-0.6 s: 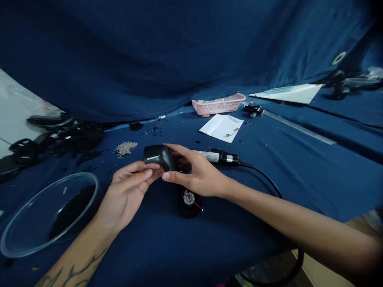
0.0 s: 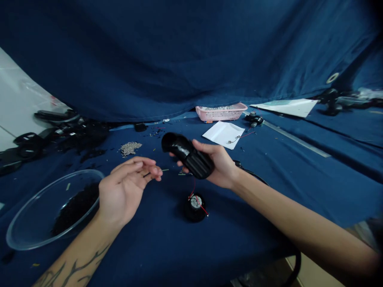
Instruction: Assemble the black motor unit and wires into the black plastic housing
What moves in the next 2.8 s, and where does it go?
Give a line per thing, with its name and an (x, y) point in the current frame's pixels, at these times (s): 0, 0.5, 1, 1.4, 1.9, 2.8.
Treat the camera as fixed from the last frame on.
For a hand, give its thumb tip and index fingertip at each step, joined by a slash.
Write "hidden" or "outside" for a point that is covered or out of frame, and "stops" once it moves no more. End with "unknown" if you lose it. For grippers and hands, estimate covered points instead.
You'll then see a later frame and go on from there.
black plastic housing: (188, 155) (185, 127) (180, 128) stops
round black motor unit with wires: (195, 206) (195, 206) (179, 201) (175, 192) (173, 188) (188, 166)
left hand: (143, 162)/(154, 164) (187, 205)/(193, 179) (185, 213)/(190, 192) (181, 203)/(183, 182) (182, 198)/(181, 167) (170, 179)/(169, 155)
right hand: (192, 139)/(177, 145) (185, 131)/(179, 120) (193, 143)/(184, 138) (194, 171)/(184, 162) (195, 172)/(189, 170) (188, 172)/(186, 164)

